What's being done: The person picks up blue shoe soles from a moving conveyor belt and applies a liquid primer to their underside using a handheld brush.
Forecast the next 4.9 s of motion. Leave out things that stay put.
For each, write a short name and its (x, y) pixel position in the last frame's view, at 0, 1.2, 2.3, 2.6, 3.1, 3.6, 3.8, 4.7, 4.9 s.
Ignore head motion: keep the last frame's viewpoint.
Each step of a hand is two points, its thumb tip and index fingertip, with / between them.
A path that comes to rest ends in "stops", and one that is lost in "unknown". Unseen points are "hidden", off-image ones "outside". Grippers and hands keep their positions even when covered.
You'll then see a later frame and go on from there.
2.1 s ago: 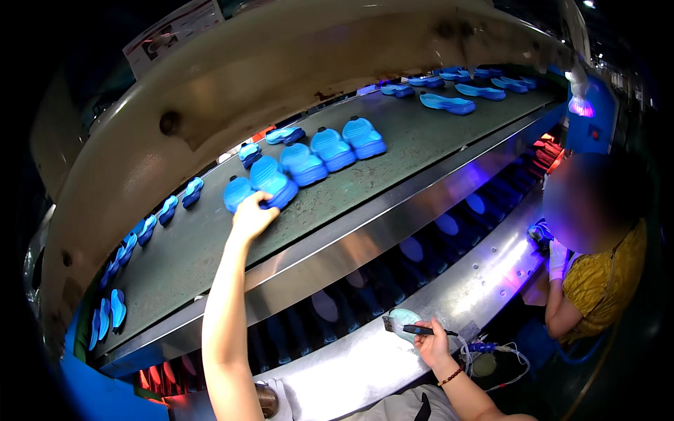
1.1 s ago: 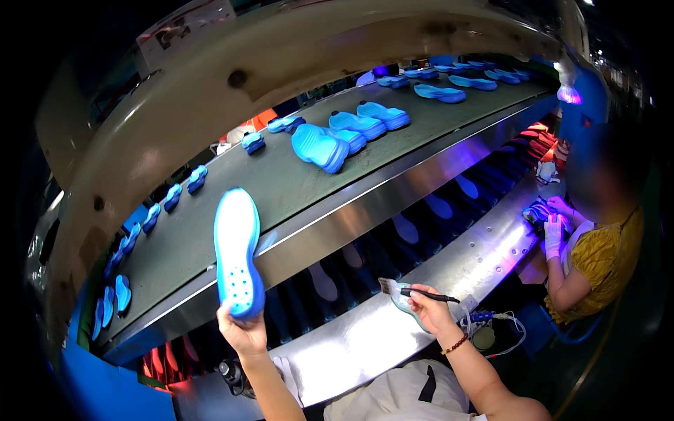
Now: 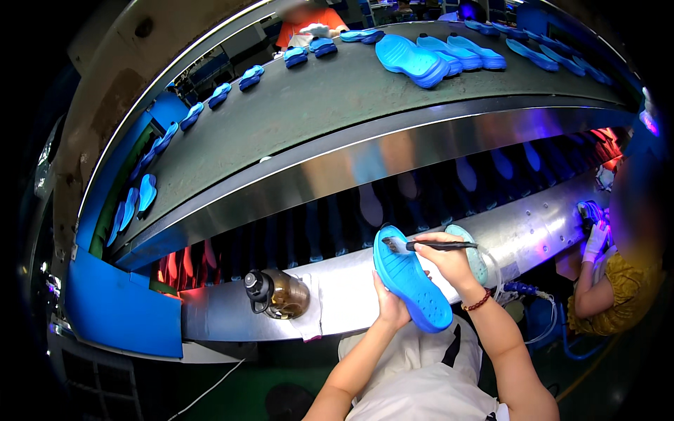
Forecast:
black-handled primer brush: (430, 245) (434, 277) (440, 302) (452, 306) (461, 296) (455, 277) (460, 289) (439, 274) (453, 270)
blue shoe sole: (411, 280) (382, 265) (400, 233) (427, 265) (421, 280) (403, 276) (404, 276) (394, 280) (403, 272)
left hand: (371, 271)/(412, 258) (333, 266)/(391, 244) (369, 268)/(394, 249) (397, 272)/(417, 270) (389, 275)/(408, 280) (365, 270)/(387, 272) (367, 271)/(385, 271) (349, 259)/(395, 248) (357, 250)/(412, 244)
right hand: (418, 249)/(416, 241) (427, 297)/(421, 286) (436, 310)/(427, 298) (445, 319)/(434, 312) (455, 307)/(445, 301) (450, 294)/(439, 286) (454, 301)/(441, 296) (430, 284)/(423, 271) (442, 277)/(437, 267)

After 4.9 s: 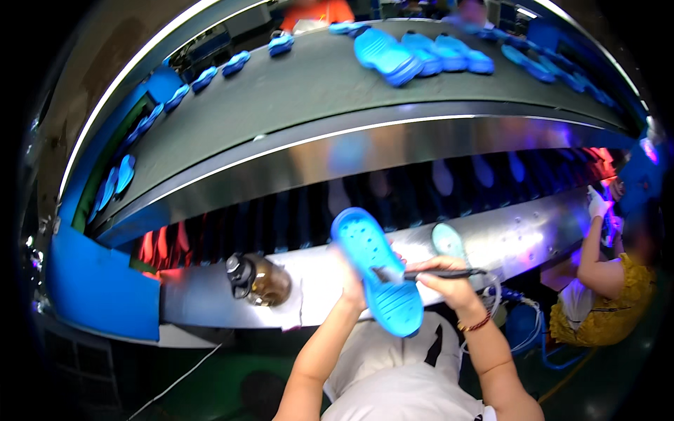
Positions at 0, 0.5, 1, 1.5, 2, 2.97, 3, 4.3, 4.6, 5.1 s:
black-handled primer brush: (430, 274) (425, 317) (416, 267) (425, 264) (417, 268) (409, 270) (411, 270) (458, 273) (442, 300) (447, 283)
blue shoe sole: (377, 272) (357, 266) (372, 249) (369, 264) (369, 263) (358, 264) (358, 264) (385, 215) (395, 203) (401, 201)
left hand: (331, 245)/(389, 242) (306, 247)/(364, 234) (317, 249)/(373, 234) (314, 248)/(372, 231) (316, 246)/(369, 233) (310, 247)/(356, 233) (311, 247)/(357, 233) (335, 235)/(388, 204) (355, 242)/(394, 217) (361, 228)/(400, 208)
right hand: (418, 280)/(413, 269) (411, 319)/(405, 311) (403, 283)/(399, 271) (410, 275)/(405, 263) (405, 276)/(401, 263) (394, 278)/(390, 268) (395, 279)/(390, 269) (455, 274)/(449, 266) (430, 298)/(427, 285) (433, 289)/(430, 276)

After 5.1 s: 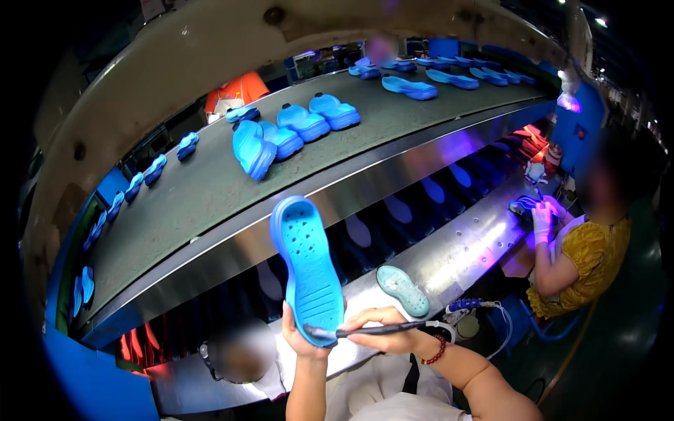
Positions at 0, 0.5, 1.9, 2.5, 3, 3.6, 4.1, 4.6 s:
black-handled primer brush: (366, 330) (375, 329) (400, 268) (435, 257) (423, 262) (428, 267) (433, 265) (429, 261)
blue shoe sole: (309, 270) (326, 254) (355, 303) (186, 190) stops
blue shoe sole: (253, 149) (253, 149) (253, 149) (253, 149) (242, 143) (270, 135) (293, 166) (330, 311)
left hand: (281, 302)/(310, 277) (287, 286)/(322, 266) (325, 309)/(349, 304) (171, 220)/(202, 197) (261, 177)/(251, 148) (292, 149)/(293, 144) (284, 179)/(278, 180) (313, 321)/(344, 297)
right hand: (355, 338)/(348, 329) (368, 342)/(363, 334) (397, 267)/(393, 263) (444, 248)/(433, 249) (431, 252)/(422, 256) (433, 257)/(427, 262) (434, 257)/(427, 258) (426, 268)/(423, 255)

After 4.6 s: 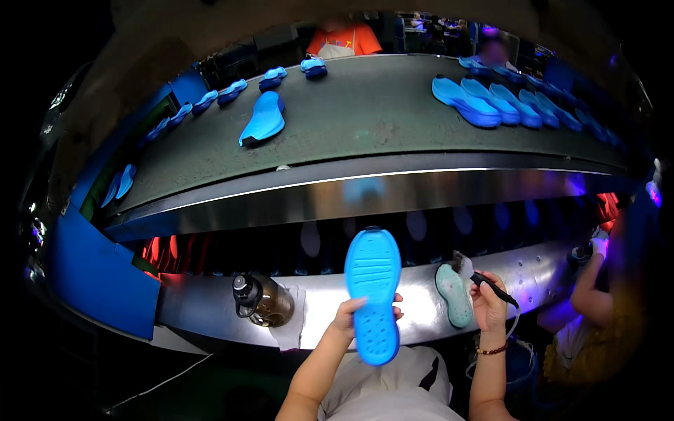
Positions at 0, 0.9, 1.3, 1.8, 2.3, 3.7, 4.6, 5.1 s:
black-handled primer brush: (484, 282) (408, 319) (433, 301) (444, 307) (453, 339) (469, 337) (486, 332) (434, 322)
blue shoe sole: (374, 295) (386, 296) (404, 308) (395, 300) (370, 282) (444, 317) (394, 288) (408, 298)
left hand: (353, 298)/(391, 284) (352, 289)/(388, 279) (364, 288)/(415, 287) (351, 282)/(402, 275) (319, 279)/(384, 259) (419, 311)/(431, 316) (347, 265)/(399, 269) (377, 277)/(413, 273)
right hand: (479, 287)/(481, 274) (403, 320)/(400, 312) (421, 311)/(418, 299) (430, 322)/(425, 313) (431, 355)/(428, 344) (461, 356)/(453, 348) (465, 343)/(461, 328) (429, 323)/(432, 317)

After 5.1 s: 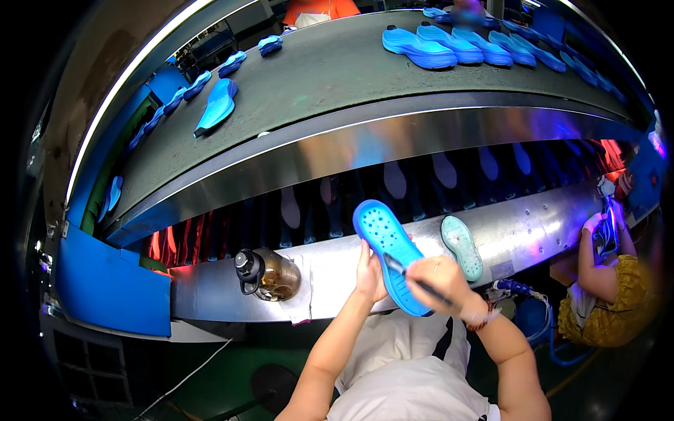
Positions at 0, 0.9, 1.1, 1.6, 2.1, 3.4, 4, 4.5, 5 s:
black-handled primer brush: (419, 282) (454, 271) (446, 312) (461, 270) (455, 305) (484, 286) (459, 265) (463, 243) (498, 255)
blue shoe sole: (394, 258) (375, 245) (365, 243) (383, 213) (405, 202) (441, 266) (437, 242) (424, 240) (425, 215)
left hand: (359, 239)/(398, 230) (330, 235)/(372, 214) (320, 234)/(364, 210) (340, 219)/(383, 196) (368, 232)/(402, 210) (422, 255)/(431, 260) (402, 245)/(425, 242) (398, 245)/(419, 242) (383, 229)/(402, 212)
right hand: (414, 283)/(415, 277) (433, 293)/(430, 283) (433, 317)/(427, 306) (458, 272)/(453, 265) (443, 305)/(440, 294) (479, 293)/(470, 288) (453, 272)/(445, 269) (458, 238)/(457, 233) (507, 244)/(493, 250)

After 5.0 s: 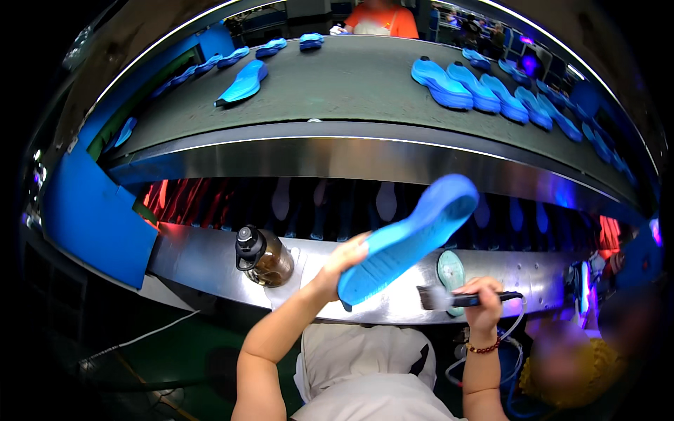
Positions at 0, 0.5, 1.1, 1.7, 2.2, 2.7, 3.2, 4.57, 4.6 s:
black-handled primer brush: (470, 299) (479, 265) (490, 267) (495, 264) (485, 274) (446, 263) (428, 321) (462, 311) (457, 302)
blue shoe sole: (409, 240) (283, 76) stops
blue shoe sole: (441, 84) (441, 84) (440, 80) (408, 130) (401, 270) (411, 288) (385, 269) (375, 247) (375, 247)
left hand: (364, 242)/(389, 232) (280, 89)/(306, 89) (459, 102)/(456, 82) (400, 141)/(390, 136) (386, 256)/(414, 254) (372, 263)/(426, 268) (351, 252)/(396, 252) (325, 233)/(390, 223) (325, 232)/(390, 222)
right hand: (482, 290)/(466, 293) (496, 261)/(486, 259) (505, 263)/(496, 261) (513, 266)/(503, 261) (486, 281)/(488, 266) (446, 262)/(444, 255) (421, 320)/(417, 312) (445, 325)/(443, 312) (442, 322)/(441, 309)

